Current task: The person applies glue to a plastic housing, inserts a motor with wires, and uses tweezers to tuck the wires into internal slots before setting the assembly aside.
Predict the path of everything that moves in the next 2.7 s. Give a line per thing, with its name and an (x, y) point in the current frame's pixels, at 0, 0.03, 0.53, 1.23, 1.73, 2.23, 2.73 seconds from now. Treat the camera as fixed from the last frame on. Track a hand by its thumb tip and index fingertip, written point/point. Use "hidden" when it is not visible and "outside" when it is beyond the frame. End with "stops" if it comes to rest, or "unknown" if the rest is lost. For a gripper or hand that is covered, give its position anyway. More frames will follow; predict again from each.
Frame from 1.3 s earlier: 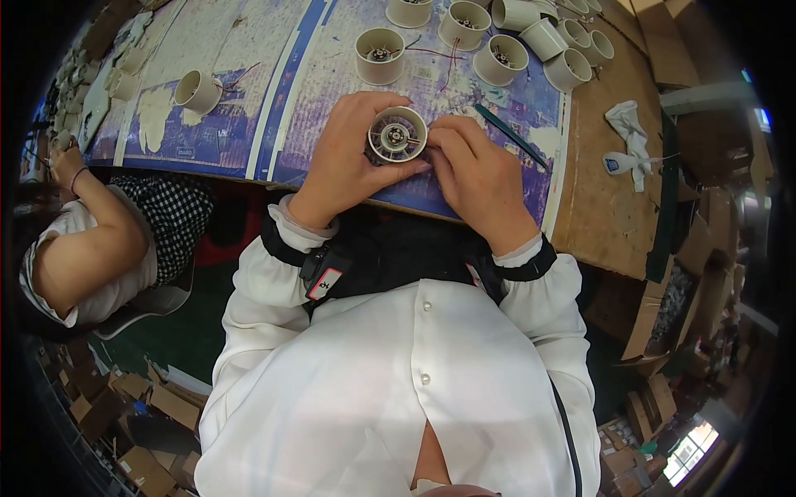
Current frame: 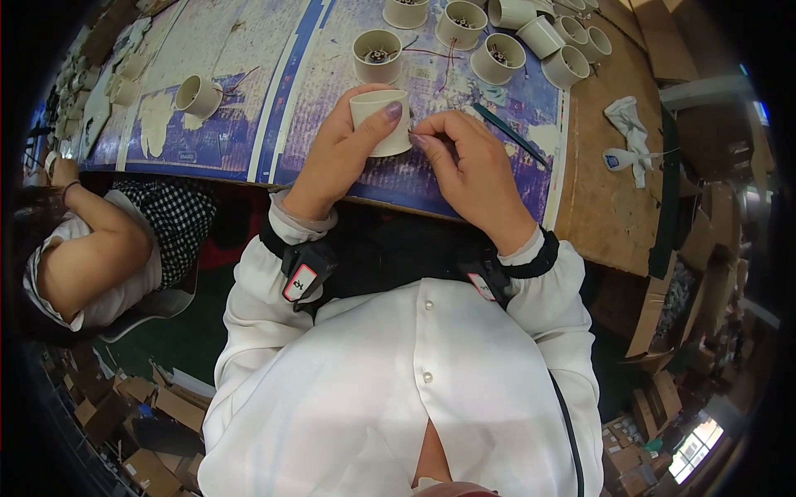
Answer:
left hand: (388, 110)/(395, 89) (386, 106)/(395, 88) (396, 91)/(405, 93) (399, 142)/(391, 100) (400, 149)/(391, 105) (404, 140)/(385, 84) (404, 140)/(384, 89)
right hand: (421, 139)/(424, 128) (420, 138)/(424, 127) (427, 136)/(421, 139) (429, 148)/(431, 138) (424, 151)/(426, 140) (422, 149)/(424, 138) (430, 156)/(423, 148)

